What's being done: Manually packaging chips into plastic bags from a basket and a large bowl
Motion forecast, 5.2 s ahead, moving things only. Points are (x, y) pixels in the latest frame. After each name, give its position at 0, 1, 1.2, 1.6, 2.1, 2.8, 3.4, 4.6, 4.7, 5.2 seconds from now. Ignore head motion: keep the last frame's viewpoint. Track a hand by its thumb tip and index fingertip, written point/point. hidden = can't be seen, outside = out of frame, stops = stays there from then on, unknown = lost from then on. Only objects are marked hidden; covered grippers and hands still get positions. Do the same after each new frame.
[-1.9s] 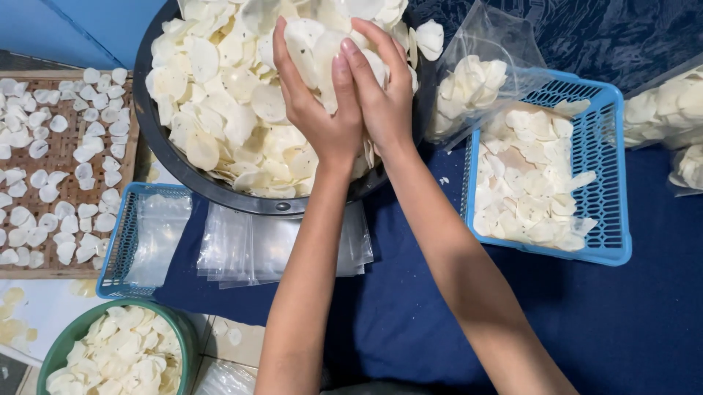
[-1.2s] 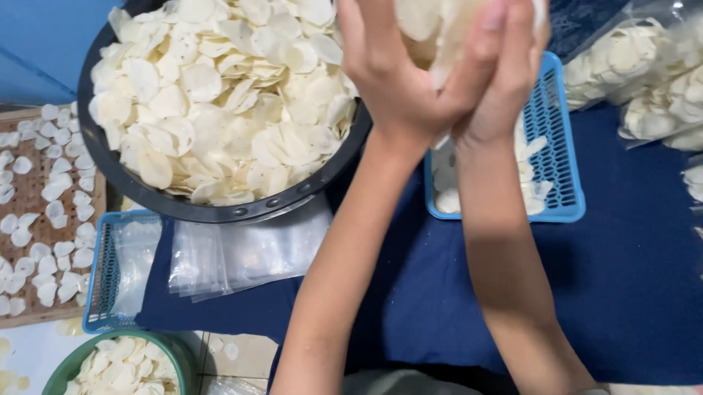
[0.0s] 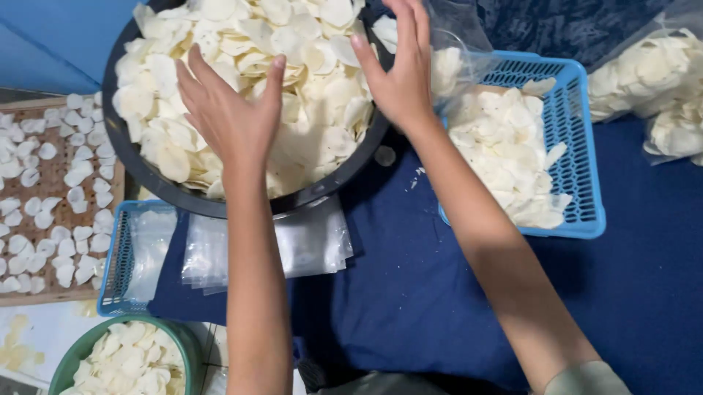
handful of white chips: hidden hidden hidden (244, 41) (243, 30) (244, 32) (529, 47) hidden hidden hidden
left hand: (285, 60)/(196, 51) (271, 74)/(165, 45) (245, 61)/(140, 77) (250, 35)/(177, 33) (259, 31)/(215, 21) (262, 31)/(194, 6) (590, 48)/outside (306, 181)/(204, 161) (314, 173)/(221, 147) (292, 119)/(216, 134)
right hand: (357, 39)/(384, 1) (279, 7)/(273, 2) (284, 15)/outside (251, 26)/outside (258, 17)/outside (281, 13)/(264, 1) (608, 34)/outside (310, 102)/(348, 71) (293, 101)/(339, 72) (315, 77)/(358, 71)

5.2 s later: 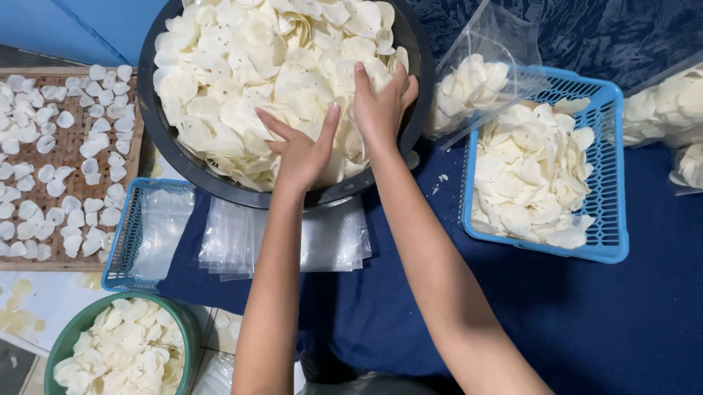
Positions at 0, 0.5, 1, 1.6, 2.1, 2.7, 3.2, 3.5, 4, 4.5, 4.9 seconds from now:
handful of white chips: (343, 104) (342, 86) (347, 67) (351, 25) outside (587, 135) hidden hidden hidden hidden hidden
small round chip: (412, 160) (412, 160) (412, 160) (412, 160) (412, 160) (412, 160) (412, 160) (411, 142) (408, 136) hidden hidden
left hand: (336, 109)/(253, 117) (317, 61)/(256, 107) (328, 48)/(334, 55) (335, 5)/(328, 6) outside (609, 143)/(572, 109) (430, 153)/(417, 133) (419, 134)/(412, 121) (417, 137)/(404, 127) (545, 194)/(538, 154) (555, 193)/(519, 143)
right hand: (359, 68)/(401, 67) (356, 62)/(392, 55) (354, 53)/(375, 45) (378, 7)/outside outside (610, 136)/(624, 120) (598, 194)/(603, 186) (591, 200)/(591, 194) (591, 200)/(587, 198) (592, 199)/(595, 194) (585, 200)/(588, 196)

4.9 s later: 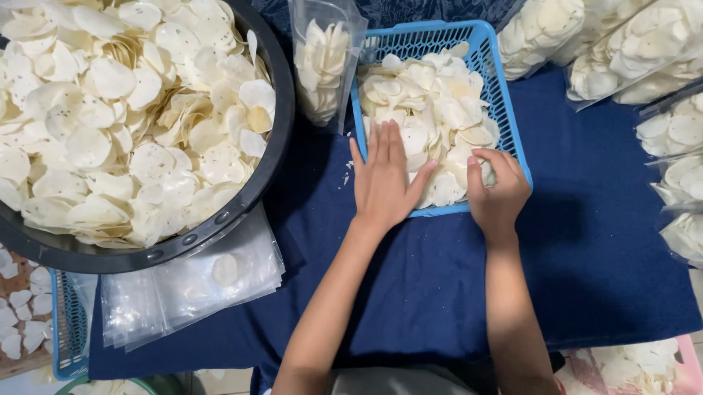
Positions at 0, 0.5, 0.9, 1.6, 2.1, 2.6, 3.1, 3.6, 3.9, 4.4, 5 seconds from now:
handful of white chips: hidden hidden hidden hidden hidden hidden hidden hidden (137, 97) (126, 72) (124, 47)
round white chip: (225, 269) (233, 269) (406, 187) hidden hidden hidden hidden hidden hidden hidden hidden
left hand: (436, 163)/(390, 122) (251, 273)/(244, 254) (413, 211)/(404, 179) (41, 139)/outside (63, 142)/outside (52, 139)/outside (77, 142)/outside (151, 133)/(33, 141) (144, 94)/(47, 101) (155, 79)/(78, 77) (154, 57)/(108, 56)
right hand: (470, 158)/(472, 153) (474, 164)/(474, 155) (476, 167)/(475, 159) (95, 35)/outside outside (44, 113)/(26, 65) (128, 62)/(139, 29) (156, 62)/(209, 52) (150, 66)/(202, 52) (155, 61)/(192, 55) (149, 54)/(173, 47)

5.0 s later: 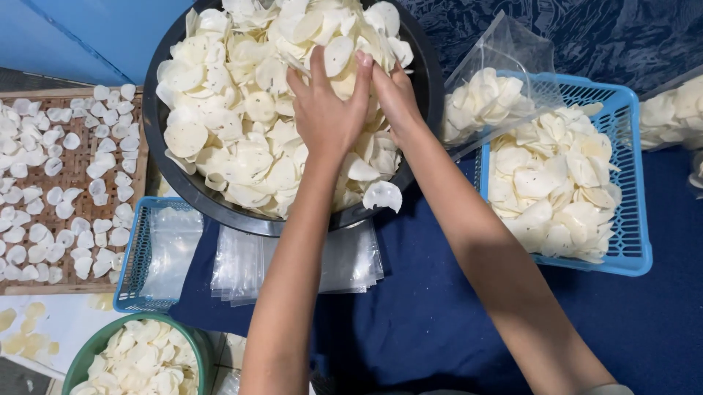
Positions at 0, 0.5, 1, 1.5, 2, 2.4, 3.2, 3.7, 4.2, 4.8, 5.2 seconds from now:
handful of white chips: (338, 46) (354, 28) (592, 43) (631, 136) hidden hidden hidden hidden hidden hidden hidden
handful of white chips: hidden hidden hidden hidden hidden hidden (325, 142) (343, 103) (624, 97) (606, 142) (611, 141)
left hand: (370, 63)/(318, 49) (363, 35)/(326, 2) outside/(654, 19) (673, 155)/(636, 123) (539, 224)/(535, 166) (373, 164)/(342, 120) (359, 178)/(269, 129) (365, 160)/(308, 72) (570, 152)/(609, 35) (605, 182)/(577, 109) (592, 179)/(575, 124)
right hand: (362, 58)/(364, 53) (367, 31)/(347, 32) (637, 24)/(587, 17) (648, 146)/(628, 141) (606, 158)/(631, 125) (377, 146)/(391, 114) (311, 129)/(352, 95) (328, 117)/(338, 99) (618, 74)/(629, 42) (606, 161)/(661, 119) (593, 196)/(634, 148)

